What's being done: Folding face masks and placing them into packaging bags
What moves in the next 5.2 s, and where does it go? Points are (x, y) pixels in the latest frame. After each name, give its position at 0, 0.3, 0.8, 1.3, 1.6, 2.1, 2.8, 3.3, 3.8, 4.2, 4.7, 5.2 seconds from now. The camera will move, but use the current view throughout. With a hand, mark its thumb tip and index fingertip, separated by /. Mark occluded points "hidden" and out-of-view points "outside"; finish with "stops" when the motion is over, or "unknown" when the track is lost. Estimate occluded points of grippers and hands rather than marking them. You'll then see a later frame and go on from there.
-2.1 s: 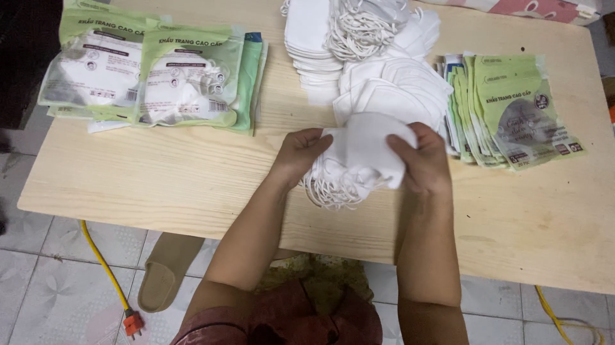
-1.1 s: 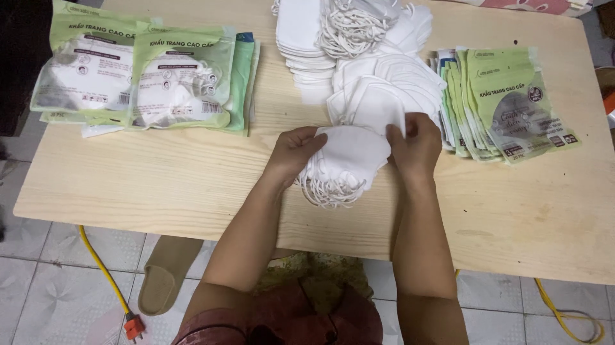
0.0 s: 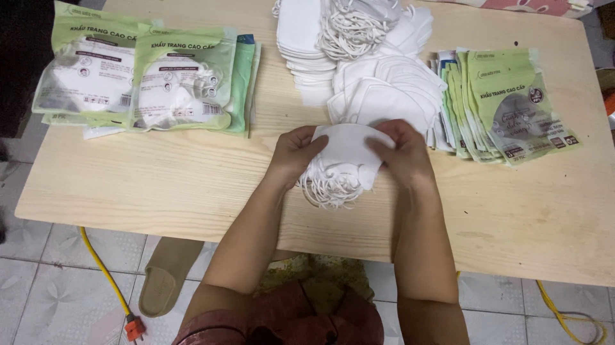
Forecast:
stack of white face masks: (344, 163) (348, 164) (348, 168) (346, 170) (347, 163) (340, 175) (347, 161) (347, 168) (341, 172) (347, 171) (351, 166) (351, 166)
left hand: (329, 138)/(329, 131) (332, 141)/(334, 132) (328, 147)/(334, 140) (325, 133)/(336, 138) (323, 138)/(330, 141) (324, 138)/(327, 130) (318, 134)/(321, 126) (324, 140)/(328, 136) (329, 149)/(337, 143) (325, 135)/(334, 139) (320, 136)/(328, 141) (317, 135)/(329, 126)
right hand: (368, 143)/(377, 128) (394, 127)/(424, 105) (443, 112)/(451, 113) (390, 131)/(392, 119) (379, 137)/(381, 126) (404, 126)/(405, 121) (401, 118)/(406, 110) (399, 118)/(409, 116) (440, 116)/(448, 113) (391, 134)/(394, 125) (387, 138)/(387, 131) (386, 138)/(385, 130)

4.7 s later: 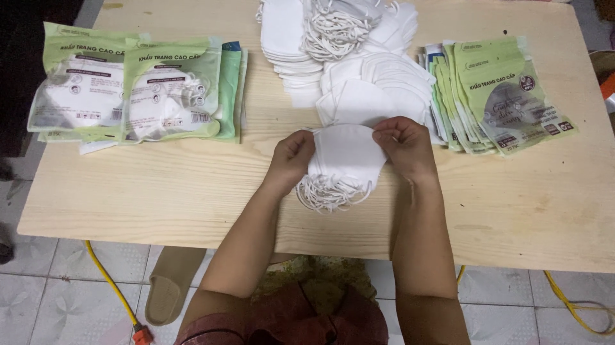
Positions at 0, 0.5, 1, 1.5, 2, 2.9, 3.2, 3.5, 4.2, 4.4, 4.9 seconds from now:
stack of white face masks: (342, 165) (342, 165) (333, 172) (335, 173) (327, 179) (374, 133) (374, 133) (374, 133) (374, 133) hidden hidden
bundle of white face masks: hidden hidden (368, 141) (333, 138) (281, 115) (329, 152) (329, 153) (329, 155) (329, 154) (325, 152) (332, 162)
left hand: (311, 137)/(319, 142) (306, 136)/(318, 126) (311, 141)/(322, 135) (306, 130)/(298, 118) (252, 112)/(255, 108) (303, 131)/(311, 125) (306, 133)/(314, 128) (308, 135)/(315, 130) (307, 135)/(314, 131) (305, 132)/(313, 128) (309, 135)/(320, 133)
right hand: (378, 136)/(377, 129) (376, 135)/(375, 127) (397, 120)/(401, 114) (361, 136)/(366, 123) (333, 178)/(338, 142) (382, 126)/(396, 103) (394, 120)/(403, 113) (391, 119)/(401, 110) (395, 117)/(403, 108) (394, 125)/(419, 107) (342, 154)/(351, 134)

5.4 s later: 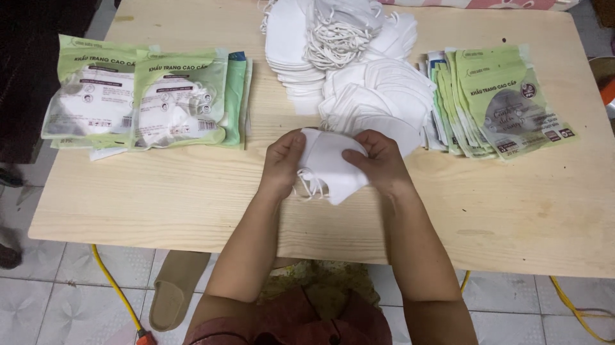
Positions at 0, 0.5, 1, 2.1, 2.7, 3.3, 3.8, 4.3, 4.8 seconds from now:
left hand: (301, 135)/(311, 130) (312, 142)/(324, 135) (311, 142)/(319, 133) (306, 137)/(315, 131) (316, 143)/(325, 136) (305, 140)/(311, 133) (303, 138)/(310, 131) (304, 137)/(309, 131) (309, 141)/(316, 136)
right hand: (344, 153)/(351, 146) (338, 153)/(344, 149) (349, 148)/(353, 136) (351, 143)/(359, 135) (340, 147)/(344, 144) (376, 136)/(392, 115) (376, 132)/(388, 122) (410, 119)/(423, 123) (341, 157)/(352, 136)

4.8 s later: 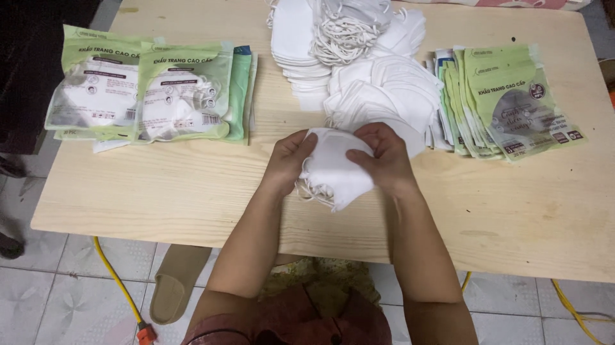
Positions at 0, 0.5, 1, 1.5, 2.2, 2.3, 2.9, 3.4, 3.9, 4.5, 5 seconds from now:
left hand: (314, 137)/(321, 133) (320, 140)/(328, 136) (314, 135)/(321, 133) (311, 138)/(319, 135) (317, 138)/(322, 134) (317, 139)/(323, 134) (318, 139)/(325, 135) (319, 139)/(324, 135) (326, 144)/(337, 145) (319, 142)/(326, 140) (321, 142)/(327, 138)
right hand: (346, 154)/(358, 134) (342, 152)/(349, 141) (346, 141)/(346, 134) (361, 140)/(361, 136) (375, 129)/(375, 131) (378, 127)/(395, 112) (381, 133)/(386, 130) (358, 153)/(366, 134) (339, 156)/(345, 149) (392, 151)/(412, 122) (422, 124)/(424, 123)

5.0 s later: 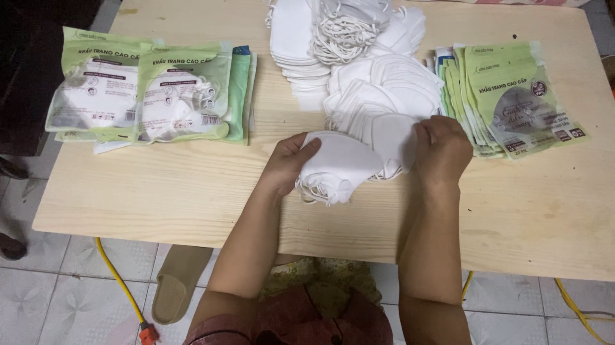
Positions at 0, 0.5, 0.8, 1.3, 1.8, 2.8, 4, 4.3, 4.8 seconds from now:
right hand: (423, 123)/(424, 122) (379, 140)/(380, 130) (364, 143)/(363, 142) (393, 138)/(407, 124) (391, 141)/(404, 128) (350, 152)/(355, 146) (409, 122)/(418, 120) (358, 146)/(365, 143) (388, 133)/(405, 122)

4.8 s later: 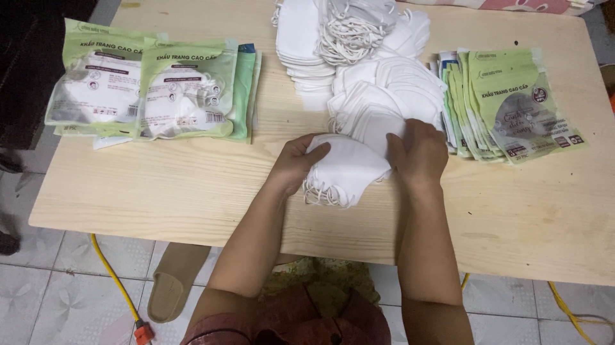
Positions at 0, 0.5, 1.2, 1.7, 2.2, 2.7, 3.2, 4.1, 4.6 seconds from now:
bundle of white face masks: (343, 169) (341, 169) (336, 164) (325, 190) (335, 208) (341, 193) (345, 186) (307, 149) (294, 147)
white face mask: hidden hidden hidden hidden (344, 254) (339, 249) (342, 247) (330, 240) (342, 215)
left hand: (330, 145)/(333, 140) (330, 146)/(332, 139) (322, 139)/(322, 128) (300, 156)/(308, 143) (303, 182)/(323, 178) (320, 208)/(321, 171) (321, 221)/(327, 171) (302, 175)/(297, 159) (290, 170)/(288, 154)
right hand: (391, 134)/(408, 124) (447, 117)/(458, 126) (383, 143)/(371, 127) (349, 187)/(346, 161) (341, 205)/(344, 186) (345, 202)/(356, 187) (348, 197)/(358, 181) (341, 240)/(346, 230) (365, 209)/(359, 194)

